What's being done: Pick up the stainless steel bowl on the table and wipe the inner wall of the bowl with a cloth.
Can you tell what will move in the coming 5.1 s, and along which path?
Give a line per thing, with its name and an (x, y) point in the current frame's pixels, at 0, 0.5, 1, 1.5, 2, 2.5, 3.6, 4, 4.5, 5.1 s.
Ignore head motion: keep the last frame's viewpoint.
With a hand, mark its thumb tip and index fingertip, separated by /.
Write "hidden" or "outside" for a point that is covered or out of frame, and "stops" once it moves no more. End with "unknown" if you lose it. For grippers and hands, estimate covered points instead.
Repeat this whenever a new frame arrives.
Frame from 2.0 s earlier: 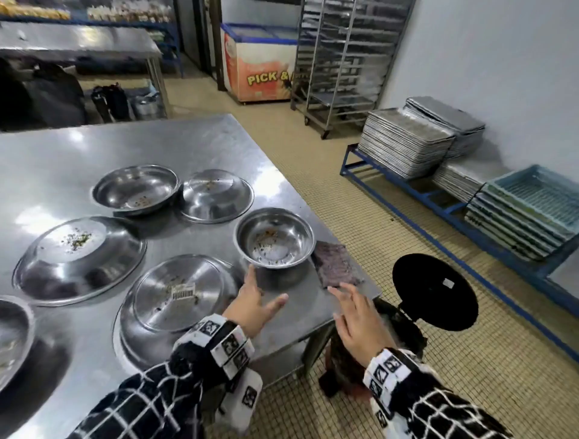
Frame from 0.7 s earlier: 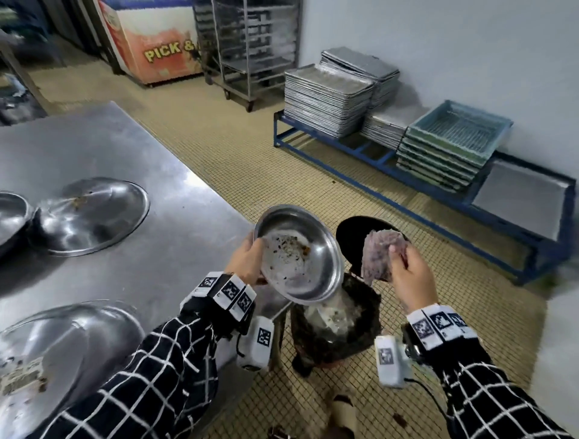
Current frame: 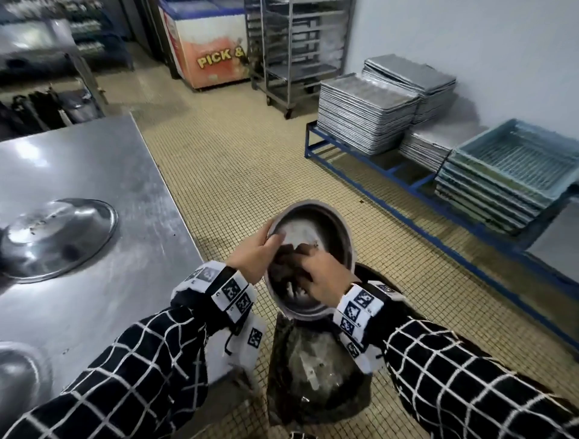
small stainless steel bowl: (309, 259) (321, 228) (333, 210) (332, 209) (307, 208) (307, 196) (318, 173) (318, 168) (299, 187) (308, 157)
purple-grey cloth: (288, 268) (315, 213) (336, 246) (313, 192) (314, 255) (310, 167) (287, 210) (294, 205) (352, 165) (365, 182)
left hand: (284, 229)/(284, 219) (296, 197)/(303, 178) (307, 202)/(320, 168) (311, 182)/(308, 173) (284, 186)/(295, 167) (288, 174)/(292, 156) (282, 155)/(286, 137) (284, 149)/(290, 128) (261, 160)/(273, 169) (286, 187)/(269, 158)
right hand: (298, 278)/(280, 257) (338, 232)/(324, 217) (340, 251)/(327, 243) (318, 210)/(308, 196) (324, 254)/(308, 254) (322, 177)/(319, 160) (277, 237)/(276, 217) (285, 232)/(279, 207) (342, 179)/(362, 148) (355, 182)/(350, 186)

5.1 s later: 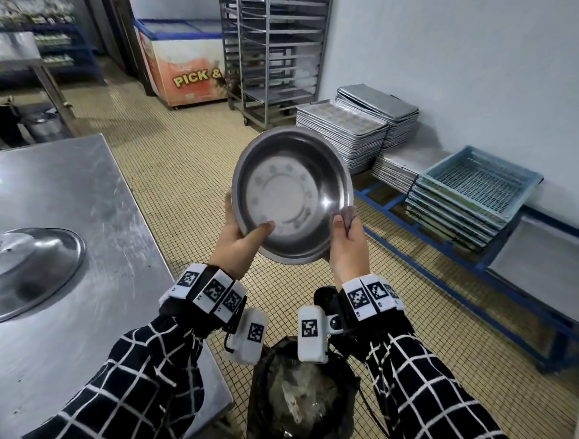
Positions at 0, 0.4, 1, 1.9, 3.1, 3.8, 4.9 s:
small stainless steel bowl: (291, 195) (261, 212) (268, 196) (283, 195) (267, 236) (282, 239) (256, 241)
purple-grey cloth: (346, 218) (307, 213) (251, 235) (339, 207) (260, 268) (330, 232) (269, 260)
left hand: (271, 224)/(253, 194) (234, 206)/(232, 191) (232, 178)/(232, 163) (265, 225)/(246, 194) (232, 207)/(238, 193) (255, 238)/(240, 209) (222, 217)/(227, 208)
right hand: (336, 216)/(331, 219) (296, 233)/(291, 218) (249, 258)/(240, 239) (330, 206)/(328, 205) (253, 289)/(249, 270) (328, 230)/(328, 231) (256, 277)/(262, 261)

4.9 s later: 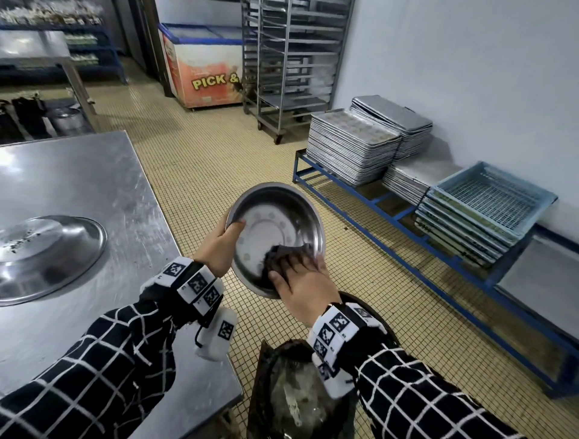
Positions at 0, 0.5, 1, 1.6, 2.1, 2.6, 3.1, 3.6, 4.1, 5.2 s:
small stainless steel bowl: (275, 239) (284, 260) (290, 268) (299, 256) (307, 222) (298, 203) (303, 239) (303, 214) (299, 222) (299, 248)
purple-grey cloth: (285, 258) (310, 232) (329, 237) (340, 218) (361, 214) (351, 214) (350, 206) (356, 225) (351, 236) (310, 275)
left hand: (245, 213)/(249, 206) (255, 236)/(261, 242) (254, 229)/(264, 232) (253, 220)/(272, 241) (267, 216)/(270, 221) (272, 213)/(273, 224) (263, 214)/(273, 236) (282, 234)/(275, 222) (260, 215)/(268, 209) (271, 229)/(253, 211)
right hand: (274, 273)/(277, 259) (304, 254)/(309, 223) (333, 241)/(331, 238) (343, 221)/(340, 215) (353, 217)/(353, 212) (347, 216)/(352, 209) (351, 210)/(348, 203) (354, 225)/(355, 216) (350, 234)/(339, 234) (308, 285)/(310, 275)

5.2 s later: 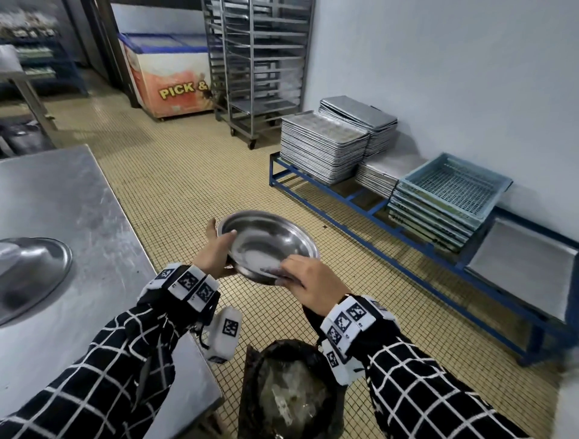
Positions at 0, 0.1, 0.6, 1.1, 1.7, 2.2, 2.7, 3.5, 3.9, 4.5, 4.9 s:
small stainless steel bowl: (267, 247) (268, 252) (274, 266) (278, 242) (281, 237) (265, 271) (262, 259) (279, 267) (267, 264) (278, 257) (285, 261)
purple-grey cloth: (279, 272) (288, 268) (322, 226) (294, 213) (307, 209) (285, 231) (280, 223) (305, 223) (273, 220) (321, 223) (337, 231)
left hand: (237, 232)/(219, 216) (237, 229)/(234, 218) (250, 235)/(254, 238) (243, 221)/(252, 223) (249, 227)/(257, 223) (256, 230)/(259, 244) (255, 217)/(256, 234) (264, 224)/(267, 233) (250, 218)/(257, 228) (255, 213)/(265, 223) (251, 225)/(259, 219)
right hand: (277, 282)/(279, 273) (285, 278)/(282, 268) (319, 231)/(320, 224) (297, 219)/(308, 193) (310, 216)/(314, 195) (283, 243)/(287, 230) (279, 241)/(279, 218) (306, 224)/(303, 221) (275, 235)/(273, 222) (326, 231)/(318, 218) (330, 228)/(324, 230)

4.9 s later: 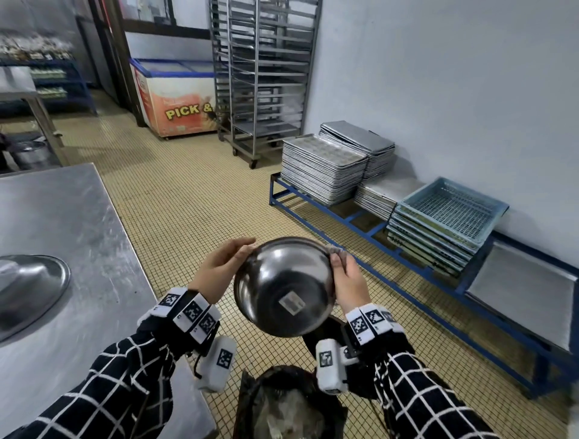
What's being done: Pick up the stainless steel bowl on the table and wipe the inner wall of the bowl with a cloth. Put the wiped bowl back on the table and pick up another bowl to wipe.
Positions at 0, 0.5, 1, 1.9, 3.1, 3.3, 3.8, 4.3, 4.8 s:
small stainless steel bowl: (285, 286) (274, 283) (263, 275) (291, 303) (282, 278) (263, 275) (127, 317) (66, 369) (50, 371)
purple-grey cloth: (337, 256) (299, 234) (298, 243) (312, 254) (322, 288) (301, 296) (192, 333) (133, 345) (57, 285)
left hand: (253, 249)/(260, 243) (256, 245)/(261, 252) (243, 246)/(249, 257) (262, 260)/(269, 250) (246, 246)/(255, 269) (228, 265)/(228, 259) (72, 369)/(62, 363) (9, 427)/outside outside
right hand: (330, 252)/(325, 255) (299, 245)/(300, 239) (286, 268)/(294, 241) (312, 256)/(312, 258) (332, 254)/(311, 271) (294, 283)/(290, 276) (172, 312)/(176, 308) (106, 333)/(117, 330) (27, 265)/(23, 260)

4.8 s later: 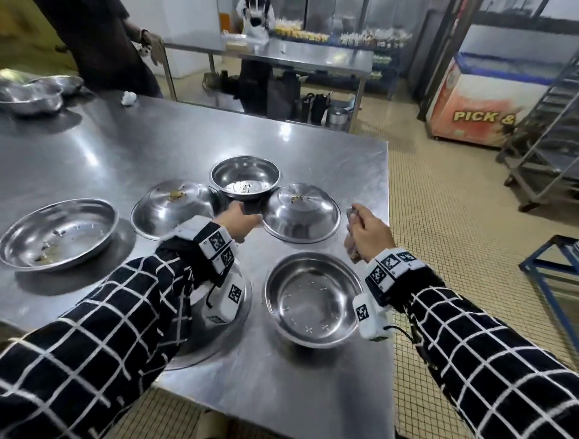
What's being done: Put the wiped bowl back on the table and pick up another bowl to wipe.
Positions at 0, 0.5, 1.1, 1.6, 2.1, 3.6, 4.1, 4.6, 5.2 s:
purple-grey cloth: (352, 237) (314, 192) (285, 157) (429, 171) outside outside outside outside outside
stainless steel bowl: (245, 177) (242, 174) (247, 155) (359, 152) outside outside outside outside outside
left hand: (256, 212)/(239, 206) (218, 172)/(203, 162) (221, 156)/(215, 146) (336, 155)/(337, 138) (553, 335)/(546, 335) outside outside outside outside
right hand: (349, 212)/(345, 205) (276, 168)/(274, 171) (282, 164)/(283, 158) (428, 184)/(432, 176) outside outside outside outside outside

